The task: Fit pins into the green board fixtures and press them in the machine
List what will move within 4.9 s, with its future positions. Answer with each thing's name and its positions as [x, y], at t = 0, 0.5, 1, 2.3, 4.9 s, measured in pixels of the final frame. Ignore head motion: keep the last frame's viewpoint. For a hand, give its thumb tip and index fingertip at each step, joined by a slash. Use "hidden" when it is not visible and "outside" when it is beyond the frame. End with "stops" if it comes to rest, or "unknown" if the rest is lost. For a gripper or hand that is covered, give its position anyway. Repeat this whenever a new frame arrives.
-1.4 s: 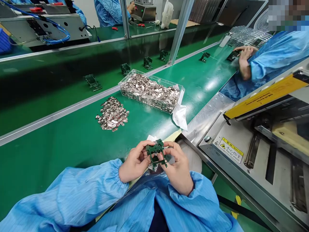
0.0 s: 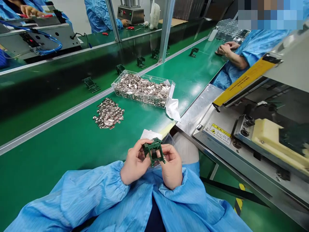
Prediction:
green plastic fixture: [154, 151] [154, 131] [153, 129] [160, 143] hidden
green plastic fixture: hidden hidden hidden [291, 145] [97, 95]
left hand: [153, 155]/[152, 144] [157, 134]/[151, 126] [156, 133]/[150, 125] [156, 146]/[157, 136] [97, 99]/[92, 86]
right hand: [157, 150]/[159, 153] [155, 152]/[152, 158] [154, 156]/[154, 163] [161, 145]/[165, 140] [195, 129]/[194, 128]

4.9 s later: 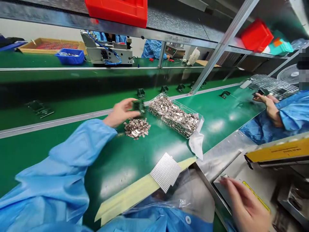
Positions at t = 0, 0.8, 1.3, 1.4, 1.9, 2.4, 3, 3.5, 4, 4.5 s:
green plastic fixture: [139, 108] [113, 95] stops
green plastic fixture: [40, 109] [40, 109] [114, 128] [133, 133] [168, 165] [170, 174] [169, 175] [168, 178] [169, 180] [170, 185]
left hand: [141, 113]/[139, 101] [53, 113]/[14, 103] unknown
right hand: [224, 181]/[221, 177] [151, 127]/[155, 127] [174, 146]/[173, 146] [181, 152]/[180, 153] [187, 179]/[186, 175] [176, 178]/[179, 173] [174, 176]/[177, 177] [173, 178]/[178, 179] [175, 183]/[179, 188] [175, 187]/[180, 195]

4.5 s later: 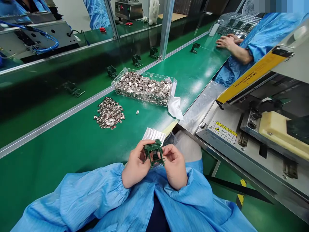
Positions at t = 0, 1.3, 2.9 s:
green plastic fixture: [154, 153] [151, 129] outside
left hand: [156, 157]/[155, 144] [152, 132]/[148, 124] outside
right hand: [157, 153]/[165, 156] [162, 156]/[162, 159] outside

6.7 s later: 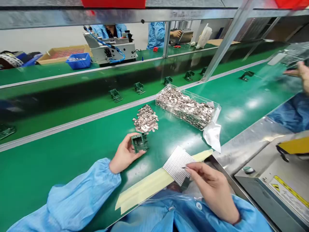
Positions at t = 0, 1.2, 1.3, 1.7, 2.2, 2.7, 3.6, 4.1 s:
green plastic fixture: [140, 142] [168, 167] [168, 167] [174, 173] [189, 155] [189, 154] [195, 165] [202, 178]
left hand: [144, 151]/[139, 137] [168, 167]/[168, 158] [167, 167]/[168, 158] [173, 176]/[174, 164] [191, 159]/[187, 148] [192, 158]/[186, 147] [190, 168]/[192, 157] [198, 180]/[201, 168]
right hand: [188, 169]/[185, 169] [173, 166]/[173, 169] [173, 166]/[173, 170] [179, 173]/[180, 180] [189, 176]/[182, 181] [179, 181]/[178, 190] [196, 167]/[195, 169] [206, 193]/[215, 167]

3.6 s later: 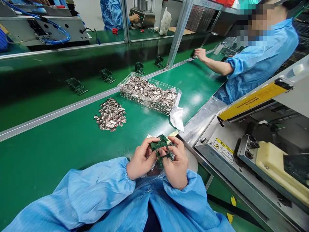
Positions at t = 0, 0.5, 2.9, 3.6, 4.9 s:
green plastic fixture: hidden outside [55, 98] [63, 92] [63, 92]
green plastic fixture: [162, 148] [172, 161] hidden hidden hidden
green plastic fixture: hidden hidden outside outside [117, 154]
left hand: [157, 152]/[159, 141] [164, 160]/[166, 149] [61, 98]/[45, 92] outside [121, 162]/[112, 146]
right hand: [162, 149]/[162, 151] [169, 168]/[176, 145] [166, 129]/[165, 127] [124, 107]/[128, 109] [141, 161]/[143, 165]

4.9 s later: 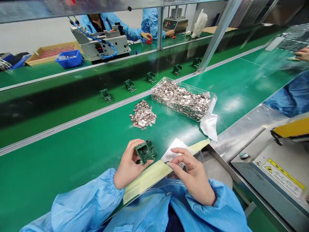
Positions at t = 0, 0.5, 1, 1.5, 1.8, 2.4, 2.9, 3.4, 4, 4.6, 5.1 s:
green plastic fixture: [146, 151] [164, 163] [165, 164] [170, 172] [178, 151] [182, 145] [185, 149] [190, 156] [200, 171] hidden outside
left hand: [151, 159]/[145, 143] [167, 171]/[165, 154] [163, 166]/[164, 155] [169, 175]/[171, 164] [183, 159]/[180, 147] [185, 150]/[182, 138] [185, 152]/[184, 141] [187, 159]/[190, 147] [201, 175]/[204, 161] outside outside
right hand: [170, 163]/[171, 167] [170, 164]/[169, 167] [170, 163]/[168, 165] [173, 171]/[176, 176] [206, 169]/[199, 169] [178, 169]/[177, 178] [203, 163]/[196, 161] [192, 156]/[193, 161] [206, 170]/[207, 165] unknown

